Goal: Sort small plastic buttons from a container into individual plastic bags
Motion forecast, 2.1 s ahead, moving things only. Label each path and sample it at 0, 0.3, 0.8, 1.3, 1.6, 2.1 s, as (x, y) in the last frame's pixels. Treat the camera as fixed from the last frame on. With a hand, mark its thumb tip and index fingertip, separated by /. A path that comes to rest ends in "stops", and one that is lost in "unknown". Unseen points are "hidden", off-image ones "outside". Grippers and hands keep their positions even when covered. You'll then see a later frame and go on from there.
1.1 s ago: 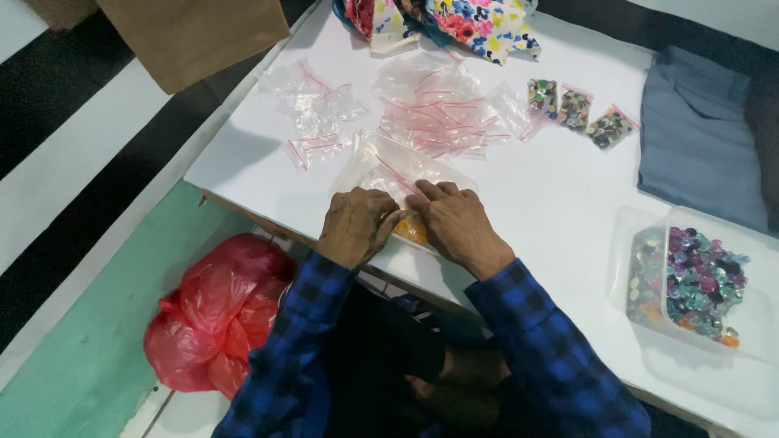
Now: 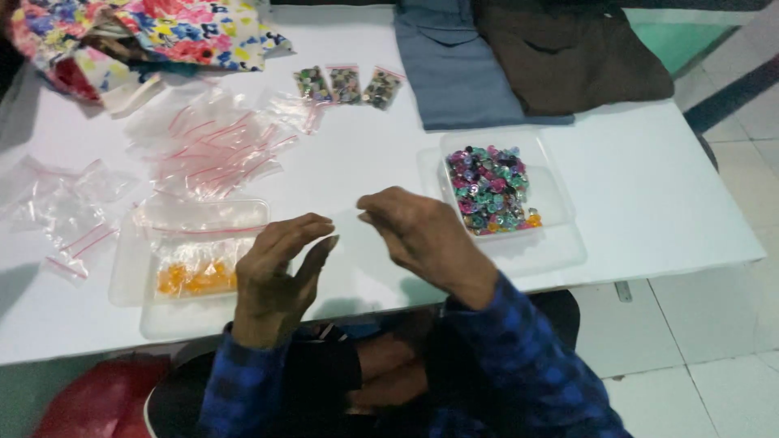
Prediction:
left hand: (333, 239)/(333, 229) (486, 222)/(487, 219) (495, 195)/(497, 186) (507, 186)/(515, 164) (507, 186)/(513, 166) (503, 192)/(507, 182)
right hand: (365, 217)/(355, 209) (543, 181)/(527, 176) (526, 185)/(522, 185) (538, 174)/(528, 166) (534, 161)/(527, 149) (529, 189)/(530, 185)

